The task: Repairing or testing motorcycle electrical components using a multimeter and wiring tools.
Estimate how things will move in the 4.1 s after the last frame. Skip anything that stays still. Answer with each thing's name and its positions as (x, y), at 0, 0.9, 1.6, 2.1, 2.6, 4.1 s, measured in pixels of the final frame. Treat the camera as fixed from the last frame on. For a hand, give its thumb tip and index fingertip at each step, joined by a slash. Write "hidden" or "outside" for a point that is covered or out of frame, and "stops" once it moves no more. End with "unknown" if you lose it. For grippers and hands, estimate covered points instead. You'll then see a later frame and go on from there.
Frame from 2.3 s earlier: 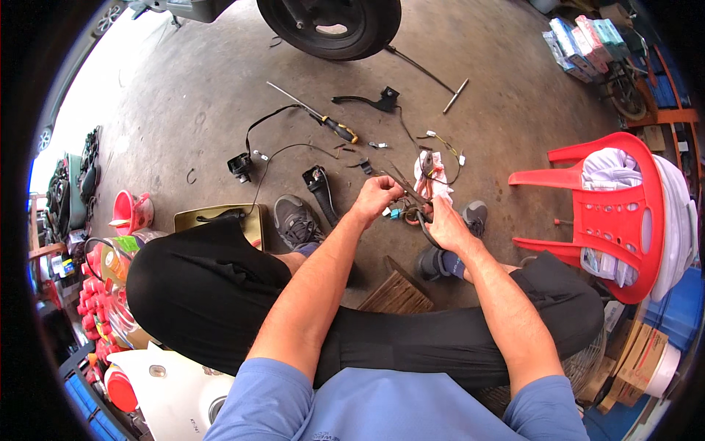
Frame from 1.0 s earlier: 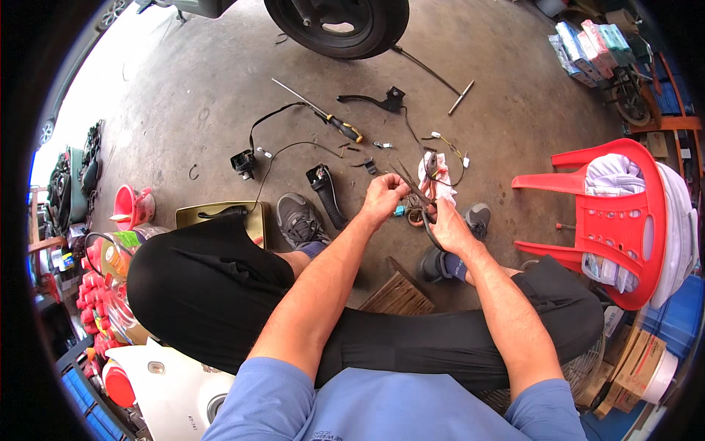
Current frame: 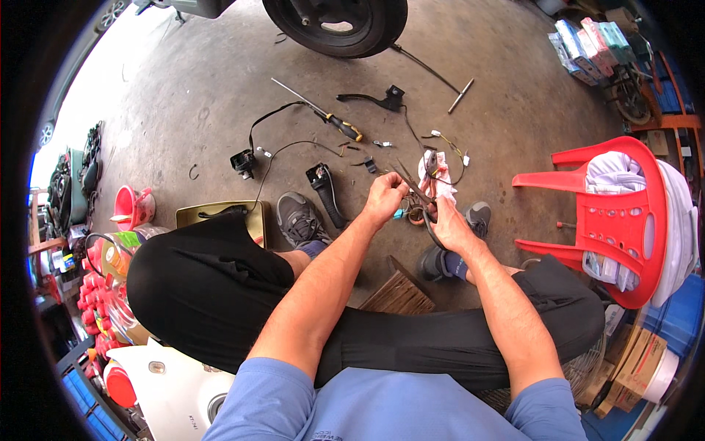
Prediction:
right hand: (427, 223)/(438, 209) (427, 233)/(422, 224) (430, 226)/(425, 217) (428, 223)/(437, 209) stops

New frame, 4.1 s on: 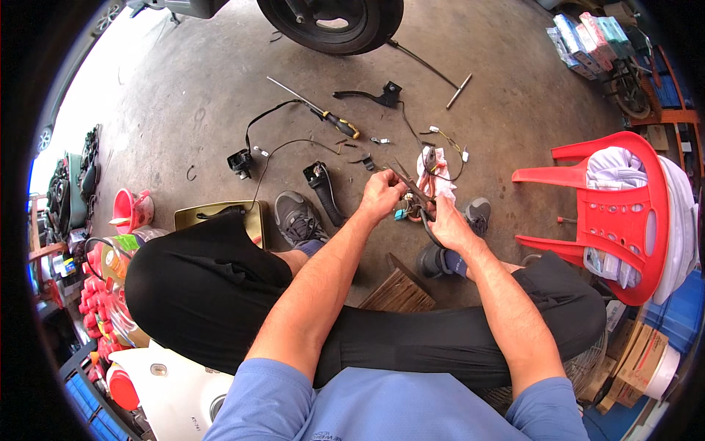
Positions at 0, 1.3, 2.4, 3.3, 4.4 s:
black-handled scissors: (419, 195) (424, 205) (444, 180) (444, 180) hidden
left hand: (403, 187)/(402, 186) (407, 189)/(407, 191) (367, 129)/(368, 133) (433, 175)/(419, 181) outside
right hand: (427, 223)/(437, 207) (425, 229)/(422, 224) (458, 174)/(464, 178) (556, 195)/(549, 196) (669, 174)/(663, 174)

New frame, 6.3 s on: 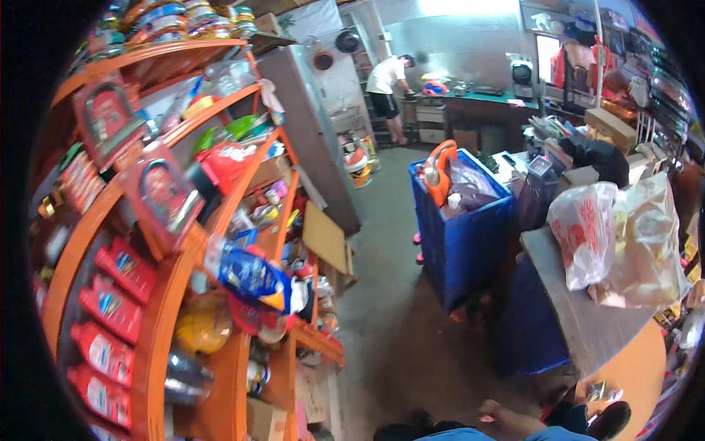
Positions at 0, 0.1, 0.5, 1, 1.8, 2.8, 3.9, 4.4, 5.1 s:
dark cardboard multimeter box: hidden hidden hidden hidden hidden hidden (565, 114) (564, 116) (548, 102)
left hand: (320, 405)/(323, 404) (336, 378)/(338, 378) (345, 296)/(347, 297) (342, 222)/(343, 223) (381, 149)/(381, 151) (464, 133)/(462, 135) (490, 110)/(489, 112) (497, 110)/(496, 113) (533, 96)/(534, 101)
right hand: (475, 410)/(477, 414) (461, 386)/(463, 390) (418, 319)/(419, 322) (397, 230)/(398, 234) (432, 186)/(430, 188) (497, 139)/(496, 141) (562, 112)/(569, 115) (562, 113)/(565, 117) (547, 101)/(549, 104)

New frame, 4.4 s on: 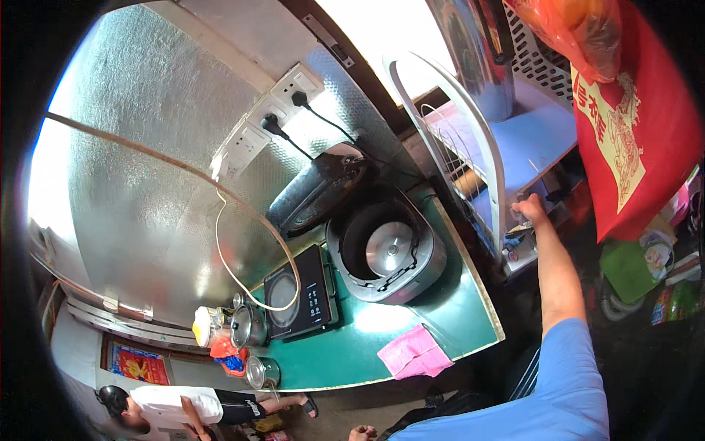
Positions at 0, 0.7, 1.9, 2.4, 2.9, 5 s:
dark cardboard multimeter box: (522, 206) (512, 336) (347, 391) (367, 307) (370, 305) (372, 364)
silver rice cooker with black lid: (384, 246) (384, 246) (384, 246) (394, 248) (394, 253) (400, 293)
left hand: (372, 429)/(375, 428) (447, 374)/(454, 361) (334, 396)/(341, 387) (351, 308)/(360, 305) (353, 304)/(363, 299) (357, 362)/(371, 356)
right hand: (516, 204)/(523, 202) (517, 355)/(519, 338) (370, 363)/(371, 357) (449, 216)/(451, 212) (428, 231)/(438, 220) (454, 297)/(457, 284)

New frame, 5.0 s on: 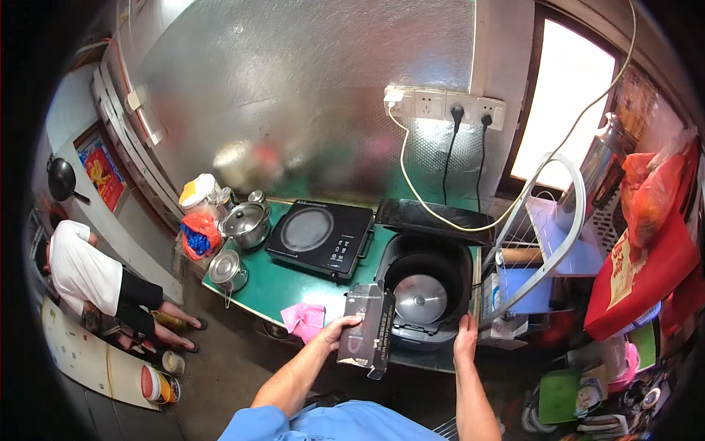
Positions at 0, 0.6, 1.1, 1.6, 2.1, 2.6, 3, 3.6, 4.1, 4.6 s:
dark cardboard multimeter box: (367, 329) (345, 349) (293, 384) (230, 409) (199, 440) outside outside hidden hidden hidden
left hand: (358, 319)/(368, 321) (334, 340)/(345, 340) (281, 381)/(290, 378) (221, 407)/(228, 406) outside/(199, 440) outside unknown
right hand: (466, 316)/(467, 310) (472, 345)/(463, 344) (358, 382)/(357, 383) (334, 383)/(338, 383) (273, 367)/(275, 369) (182, 404)/(184, 405) outside unknown

